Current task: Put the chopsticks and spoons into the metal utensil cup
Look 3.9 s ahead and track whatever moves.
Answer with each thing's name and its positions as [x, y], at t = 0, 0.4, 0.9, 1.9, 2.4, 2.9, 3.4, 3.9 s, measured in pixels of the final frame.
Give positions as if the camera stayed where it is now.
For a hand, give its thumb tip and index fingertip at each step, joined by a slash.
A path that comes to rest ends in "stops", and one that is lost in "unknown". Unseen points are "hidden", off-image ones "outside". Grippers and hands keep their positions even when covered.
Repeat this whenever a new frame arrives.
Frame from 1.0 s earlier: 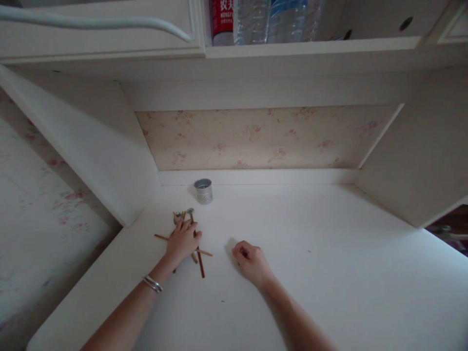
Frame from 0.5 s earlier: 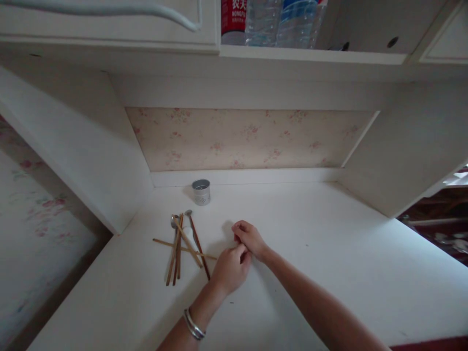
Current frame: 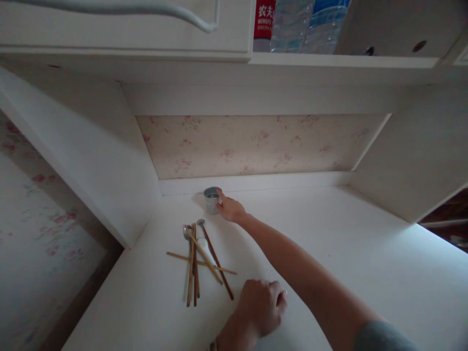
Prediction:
metal utensil cup: [212, 200] [228, 205] [275, 245] stops
light wooden chopstick: [205, 257] [205, 257] [205, 257] [205, 257] [202, 253] [203, 246] [297, 196] [285, 213]
left hand: [284, 295]/[280, 300] [283, 293]/[278, 297] [278, 294]/[275, 299] [275, 284]/[273, 269] unknown
right hand: [217, 205]/[217, 195] [234, 209]/[233, 208] [288, 253]/[284, 249] [262, 277]/[257, 280] [204, 257]/[205, 248] [208, 247]/[205, 248] [295, 200]/[293, 200] [284, 221]/[278, 224]

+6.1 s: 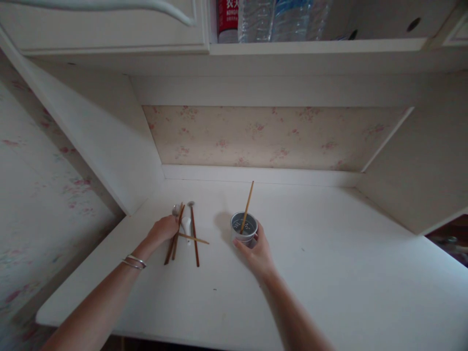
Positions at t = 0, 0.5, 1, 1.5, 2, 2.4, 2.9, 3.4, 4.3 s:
light wooden chopstick: [247, 207] [247, 207] [247, 207] [247, 207] [247, 207] [248, 208] [240, 208] stops
light wooden chopstick: [172, 240] [200, 207] [230, 190] [238, 208] [241, 209] [245, 208] [238, 208] stops
left hand: [180, 218]/[176, 226] [204, 192]/[205, 198] [234, 189]/[234, 189] [241, 210]/[243, 214] [243, 209]/[243, 217] [248, 215]/[246, 220] [242, 211]/[241, 218] [240, 218]/[238, 208] [247, 247]/[237, 214]
right hand: [236, 241]/[249, 219] [236, 242]/[249, 221] [235, 245]/[246, 221] [233, 247]/[245, 221] [232, 248]/[244, 221] [232, 249]/[244, 221] [232, 248]/[243, 222] [235, 247]/[244, 221] [172, 241]/[175, 234]

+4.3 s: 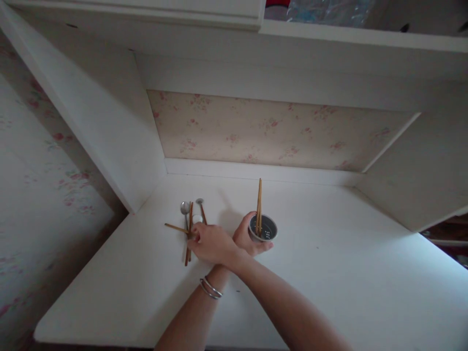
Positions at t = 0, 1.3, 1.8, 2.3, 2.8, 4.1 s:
two-tone brown wooden chopstick: [189, 234] [273, 199] [284, 198] [266, 209] stops
left hand: [273, 247]/[257, 213] [267, 236]/[258, 214] [274, 252]/[260, 215] [274, 251]/[259, 212] [277, 251]/[265, 215] [204, 228]/[200, 234]
right hand: [192, 243]/[193, 234] [268, 207]/[268, 197] [281, 200]/[276, 203] [266, 216]/[262, 214] [272, 234]/[271, 212] [263, 243]/[268, 216]

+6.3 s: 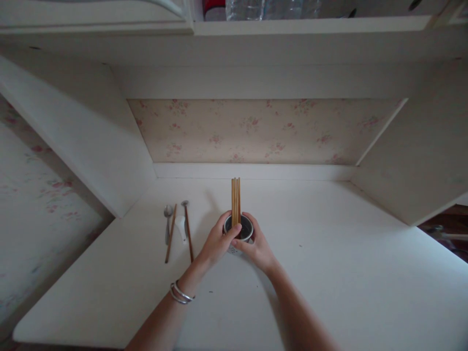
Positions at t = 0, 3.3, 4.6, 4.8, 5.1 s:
light wooden chopstick: [171, 233] [248, 190] [253, 208] stops
left hand: [239, 224]/[236, 212] [246, 254]/[244, 221] [247, 254]/[240, 218] [234, 247]/[231, 225] [197, 232]/[196, 238]
right hand: [233, 242]/[241, 215] [250, 188]/[245, 192] [239, 246]/[244, 218] [240, 240]/[248, 216] [240, 239]/[248, 215]

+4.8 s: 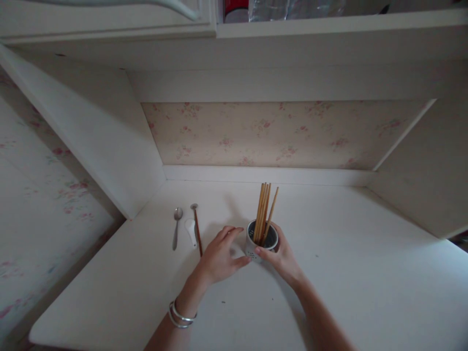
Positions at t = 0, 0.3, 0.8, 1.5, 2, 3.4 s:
dark brown wooden chopstick: [199, 238] [198, 233] [200, 235] [213, 239] [224, 215] [249, 209]
left hand: [249, 256]/[245, 231] [209, 238]/[207, 243] [207, 244]/[209, 248] [217, 238]/[215, 233] [227, 217]/[228, 217] [266, 249]/[254, 217]

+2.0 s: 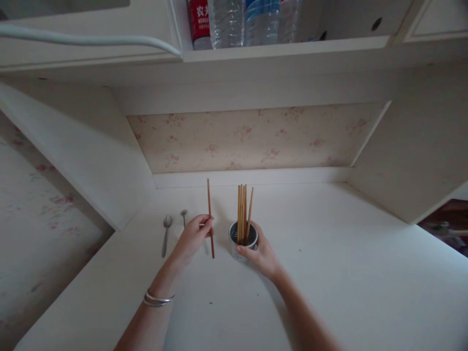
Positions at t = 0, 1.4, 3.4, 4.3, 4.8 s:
metal utensil cup: [243, 239] [242, 239] [240, 236] [231, 235] [232, 236]
dark brown wooden chopstick: [211, 218] [234, 211] stops
slim round metal spoon: [184, 219] [184, 219] [184, 197] [246, 202] [244, 217]
left hand: [211, 220]/[213, 220] [245, 247]/[237, 218] [247, 252]/[233, 220] [240, 247]/[230, 218] [242, 249]/[233, 219]
right hand: [237, 248]/[244, 223] [237, 251]/[242, 223] [181, 203]/[185, 202] [245, 196]/[245, 202] [242, 218]/[243, 220]

